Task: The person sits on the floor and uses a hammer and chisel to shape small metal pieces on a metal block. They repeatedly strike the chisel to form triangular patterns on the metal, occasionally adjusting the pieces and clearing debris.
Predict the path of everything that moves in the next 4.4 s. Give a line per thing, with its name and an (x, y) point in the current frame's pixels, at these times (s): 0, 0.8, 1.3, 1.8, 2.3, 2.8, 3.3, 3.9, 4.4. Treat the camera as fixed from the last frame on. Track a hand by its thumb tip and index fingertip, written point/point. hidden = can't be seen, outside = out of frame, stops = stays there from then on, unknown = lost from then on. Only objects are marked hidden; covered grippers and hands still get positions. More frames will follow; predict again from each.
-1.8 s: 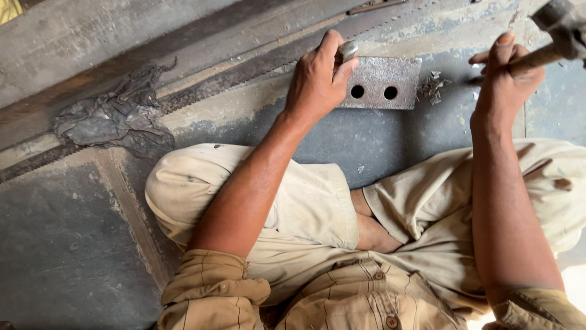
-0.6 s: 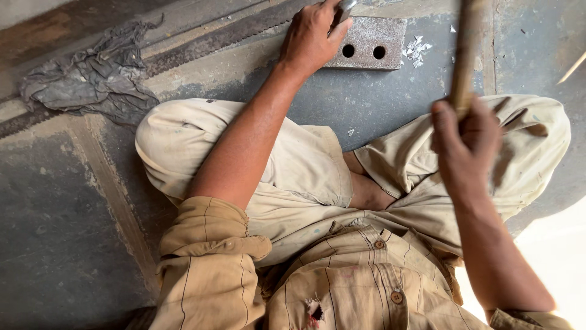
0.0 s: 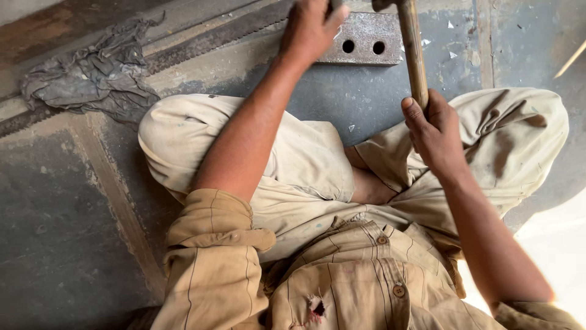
ball-peen hammer with wooden handle: (413, 50) (419, 60) (424, 67) (446, 68) (564, 44) (415, 57) (516, 41) (407, 49) (512, 48)
right hand: (404, 102)/(411, 116) (510, 131)/(497, 109) (410, 114)/(415, 130) (427, 124)/(427, 135) (487, 110)/(476, 121) (410, 115)/(417, 130) (471, 118)/(461, 127) (404, 111)/(418, 125) (472, 113)/(465, 124)

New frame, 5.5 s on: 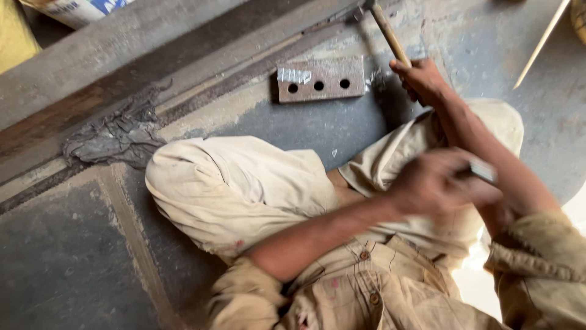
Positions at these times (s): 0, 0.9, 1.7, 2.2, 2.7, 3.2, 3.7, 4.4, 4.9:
ball-peen hammer with wooden handle: (390, 39) (379, 38) (378, 40) (378, 46) (377, 54) (376, 52) (392, 67) (345, 97) (385, 106)
short steel chisel: (478, 172) outside (501, 272) (388, 138) (266, 66) (290, 69) (299, 73) (304, 77) (289, 70)
left hand: (470, 182)/(471, 164) outside (521, 310)/(507, 274) (387, 152)/(396, 158) (271, 62)/(272, 52) (303, 76)/(292, 67) (298, 84)/(298, 68) (304, 79)/(300, 69) (303, 76)/(294, 70)
right hand: (390, 62)/(401, 80) (391, 65)/(399, 53) (387, 64)/(399, 61) (383, 67)/(396, 64) (376, 71)/(382, 89) (373, 67)/(381, 86) (378, 107)/(385, 115) (361, 139)/(379, 146) (383, 149)/(389, 160)

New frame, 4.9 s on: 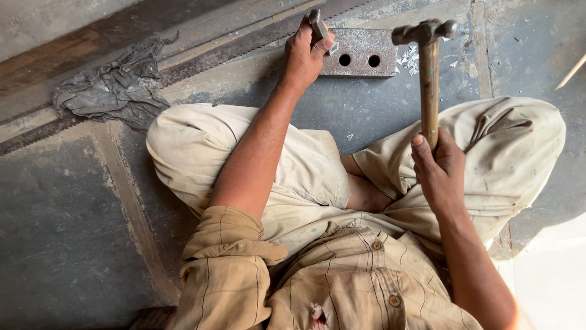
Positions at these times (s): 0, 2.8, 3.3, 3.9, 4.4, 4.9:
ball-peen hammer with wooden handle: (429, 87) (366, 127) (365, 127) (372, 124) (441, 91) hidden
short steel chisel: (320, 29) hidden outside (315, 19) (324, 31) (338, 38)
right hand: (417, 136)/(420, 148) (372, 153)/(369, 174) (370, 150)/(374, 173) (376, 156)/(378, 172) (414, 145)/(413, 148) (416, 128)/(418, 135)

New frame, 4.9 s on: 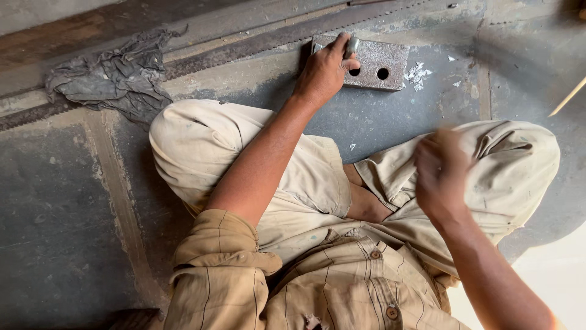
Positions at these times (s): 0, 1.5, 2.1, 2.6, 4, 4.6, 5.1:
ball-peen hammer with wooden handle: hidden (365, 133) (358, 169) (358, 169) (358, 169) (358, 169) (353, 158)
short steel chisel: (350, 50) (311, 30) (334, 52) (344, 63) (311, 36) (298, 34) (324, 18)
small metal strip with triangular pattern: hidden (332, 56) (369, 72) (374, 83) (337, 56) (328, 54) (336, 55)
left hand: (356, 60)/(348, 42) (325, 53)/(302, 38) (350, 56)/(339, 61) (364, 68)/(355, 77) (330, 44)/(318, 44) (312, 37)/(294, 34) (325, 12)/(326, 8)
right hand: (427, 143)/(427, 151) (371, 164)/(371, 170) (385, 84)/(381, 74) (392, 86)/(387, 85) (420, 77)/(416, 81) (430, 73)/(425, 87) (346, 168)/(358, 146)

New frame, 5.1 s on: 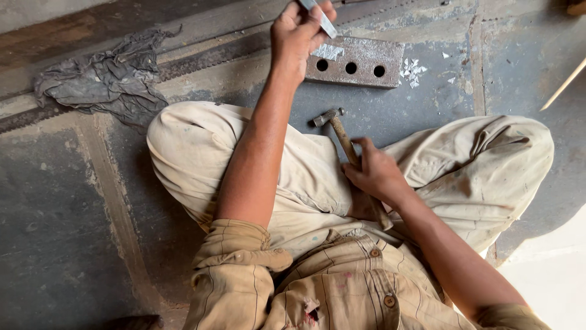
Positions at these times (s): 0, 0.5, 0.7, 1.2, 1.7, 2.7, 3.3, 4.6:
ball-peen hammer with wooden handle: (351, 156) (391, 79) (369, 87) (373, 77) (358, 89) (366, 87) (404, 79) hidden
short steel chisel: (319, 16) (315, 29) (313, 28) (312, 28) (309, 29) (310, 28) (335, 29) (354, 37)
left hand: (320, 11)/(321, 7) (327, 24)/(316, 17) (327, 26)/(315, 19) (325, 24)/(315, 19) (320, 22)/(313, 23) (321, 22)/(316, 22) (346, 39)/(341, 24) (348, 48)/(351, 26)
right hand: (344, 166)/(355, 144) (374, 126)/(390, 96) (367, 121)/(382, 91) (366, 119)/(383, 88) (364, 122)/(378, 93) (365, 122)/(379, 96) (390, 118)/(406, 93) (432, 117)/(430, 128)

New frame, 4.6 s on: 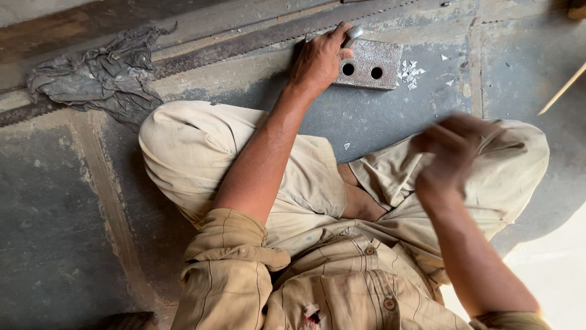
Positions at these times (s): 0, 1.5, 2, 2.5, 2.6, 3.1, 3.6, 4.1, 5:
ball-peen hammer with wooden handle: hidden (417, 80) (393, 71) (390, 108) (389, 103) (384, 101) stops
short steel chisel: (351, 38) (331, 30) (342, 39) (323, 25) (327, 27) (333, 40) (322, 36) (328, 38) (336, 52)
small metal strip with triangular pattern: (330, 54) (330, 54) hidden hidden hidden hidden (327, 59) (330, 63) (335, 69)
left hand: (345, 48)/(348, 26) (345, 37)/(337, 26) (346, 46)/(340, 33) (341, 34)/(326, 23) (345, 36)/(328, 23) (340, 64)/(320, 39) (324, 55)/(314, 32) (336, 62)/(318, 31) (332, 69)/(329, 53)
right hand: (425, 121)/(423, 132) (405, 129)/(407, 141) (392, 117)/(402, 124) (387, 135)/(380, 145) (385, 131)/(378, 141) (382, 126)/(373, 137) stops

